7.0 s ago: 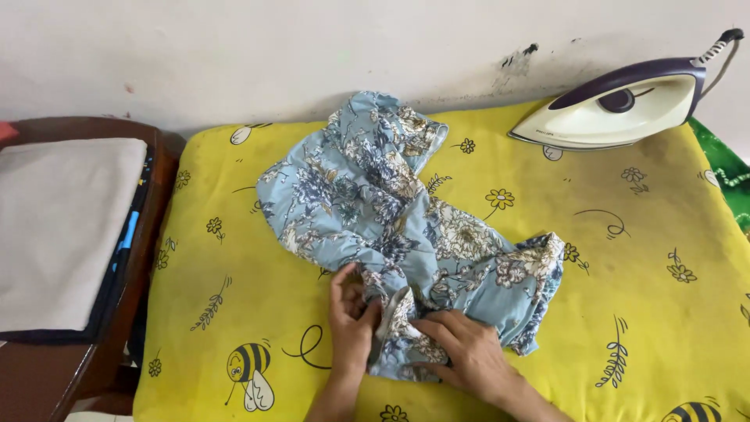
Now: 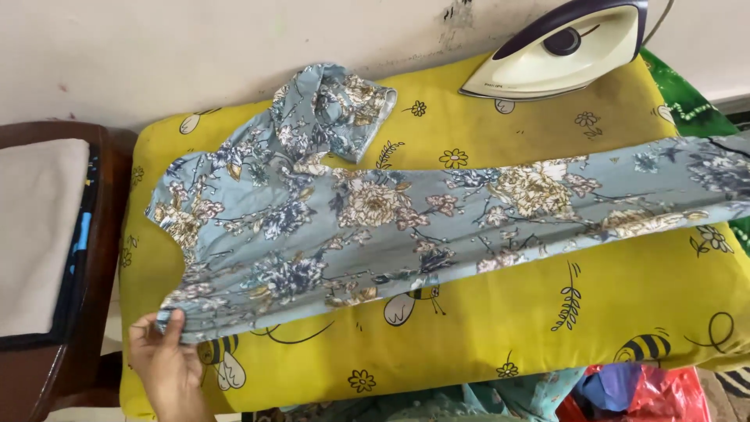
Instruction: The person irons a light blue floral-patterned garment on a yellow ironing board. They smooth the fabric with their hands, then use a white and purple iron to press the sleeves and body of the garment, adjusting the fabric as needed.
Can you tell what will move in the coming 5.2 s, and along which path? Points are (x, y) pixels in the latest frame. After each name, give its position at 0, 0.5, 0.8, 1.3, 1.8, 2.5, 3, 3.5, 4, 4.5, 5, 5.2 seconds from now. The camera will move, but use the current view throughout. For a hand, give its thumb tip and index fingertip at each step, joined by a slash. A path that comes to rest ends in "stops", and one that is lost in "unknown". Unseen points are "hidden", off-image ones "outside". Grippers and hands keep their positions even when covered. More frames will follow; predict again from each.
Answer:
light blue floral garment: (393, 223) (390, 234) (391, 237) (389, 232) (387, 224) (388, 218) (382, 223) (373, 239) (382, 233) (384, 231) stops
left hand: (174, 312)/(160, 317) (230, 337)/(193, 303) (234, 268)/(194, 231) (349, 157)/(336, 125) (281, 119)/(271, 109) (286, 116)/(245, 80) (224, 316)/(184, 303) (260, 300)/(230, 268) (379, 232)/(371, 197) (337, 279)/(312, 237) (442, 294)/(438, 245) (541, 229)/(546, 196)

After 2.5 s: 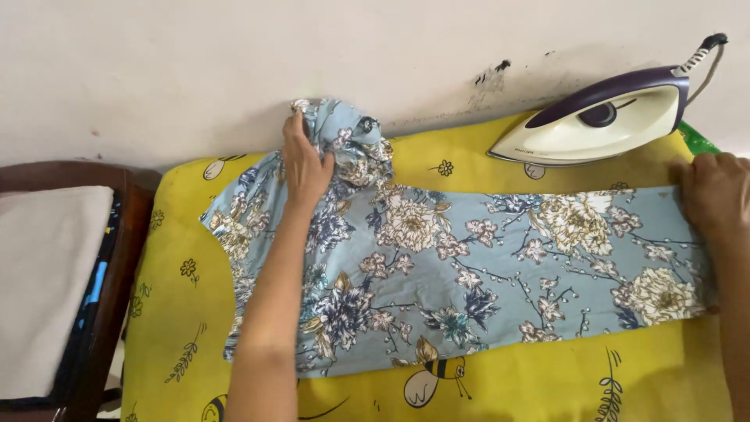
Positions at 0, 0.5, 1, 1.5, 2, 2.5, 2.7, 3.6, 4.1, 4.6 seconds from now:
light blue floral garment: (422, 252) (415, 255) (410, 269) (418, 264) (419, 263) (419, 261) (425, 262) (407, 275) (410, 263) (400, 261)
white and purple iron: (595, 121) (595, 121) (595, 121) (595, 121) (595, 121) (595, 121) (595, 121) (582, 111) (541, 176) (501, 249)
left hand: (329, 150)/(297, 115) (252, 340)/(214, 324) (292, 324)/(267, 288) (415, 263)/(407, 229) (369, 310)/(346, 265) (481, 331)/(476, 279) (587, 267)/(589, 235) outside/(518, 370) (242, 256)/(231, 289) (250, 252)/(231, 247)
right hand: (674, 157)/(693, 178) (707, 298)/(687, 281) (640, 258)/(611, 245) (502, 235)/(513, 185) (688, 215)/(685, 190) (651, 262)/(635, 252) (621, 324)/(610, 318) (592, 112)/(604, 80) (532, 161)/(536, 132) (496, 262)/(482, 230)

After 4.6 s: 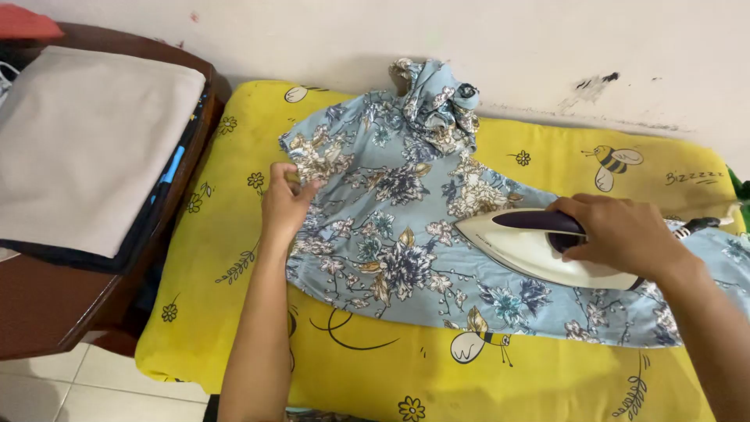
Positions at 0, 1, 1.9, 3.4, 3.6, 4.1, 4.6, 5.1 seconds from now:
light blue floral garment: (451, 234) (456, 238) (460, 239) (465, 229) (464, 235) (464, 234) (461, 237) (476, 240)
white and purple iron: (555, 246) (537, 238) (524, 215) (415, 198) (397, 192) (394, 198) (513, 174) (603, 280)
left hand: (318, 182)/(298, 173) (313, 192)/(275, 151) (463, 124)/(459, 116) (304, 187)/(272, 149) (303, 185)/(276, 151) (299, 190)/(274, 152) (300, 191)/(274, 152) (316, 215)/(270, 185)
right hand: (565, 251)/(556, 219) (527, 208)/(531, 188) (508, 187)/(510, 168) (384, 207)/(401, 181) (362, 190)/(387, 166) (358, 202)/(383, 179) (483, 162)/(511, 146) (576, 271)/(620, 260)

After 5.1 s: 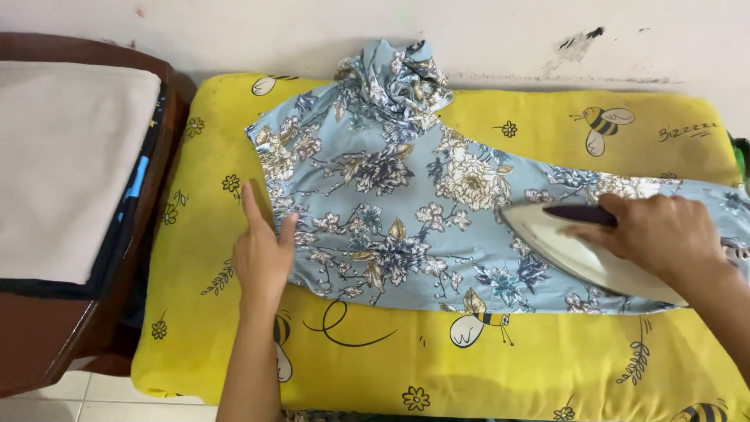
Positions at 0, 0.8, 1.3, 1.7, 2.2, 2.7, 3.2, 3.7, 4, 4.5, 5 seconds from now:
light blue floral garment: (463, 217) (458, 210) (463, 216) (456, 217) (453, 216) (444, 225) stops
white and purple iron: (594, 246) (450, 226) (577, 293) (418, 264) (482, 298) (396, 276) (389, 288) (384, 228) (380, 228) (357, 195) (508, 218)
left hand: (293, 211)/(241, 184) (278, 238)/(224, 207) (306, 265)/(282, 241) (329, 302)/(326, 309) (327, 305)/(328, 315) (275, 313)/(285, 321) (247, 309)/(263, 317) (288, 277)/(268, 271) (287, 282)/(267, 270) (283, 284)/(260, 264) (296, 185)/(263, 206)
right hand: (567, 239)/(611, 223) (411, 230)/(442, 205) (562, 295)/(602, 272) (378, 267)/(414, 244) (442, 302)/(483, 280) (362, 290)/(387, 259) (361, 306)/(384, 277) (356, 231)/(373, 205) (348, 241)/(365, 210) (315, 200)/(343, 167) (471, 210)/(513, 189)

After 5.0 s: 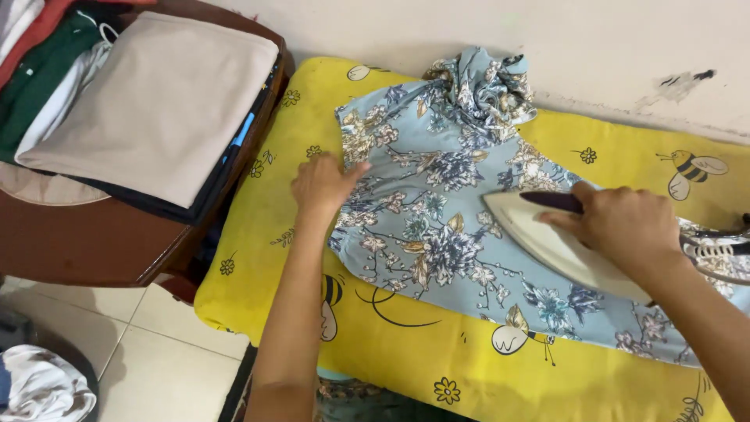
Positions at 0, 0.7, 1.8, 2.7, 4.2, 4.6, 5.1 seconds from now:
light blue floral garment: (510, 229) (510, 225) (519, 225) (519, 225) (519, 225) (525, 230) (521, 236)
white and purple iron: (577, 240) (469, 201) (504, 169) (496, 257) (621, 221) (651, 365) (452, 287)
left hand: (374, 166)/(339, 180) (368, 155)/(345, 151) (432, 265)/(426, 224) (394, 289)/(390, 290) (388, 282)/(374, 282) (349, 240)/(327, 230) (326, 239)/(311, 221)
right hand: (540, 224)/(588, 213) (431, 204)/(455, 179) (466, 157)/(500, 142) (459, 260)/(490, 239) (581, 211)/(624, 196) (625, 367)/(673, 359) (416, 287)/(447, 276)

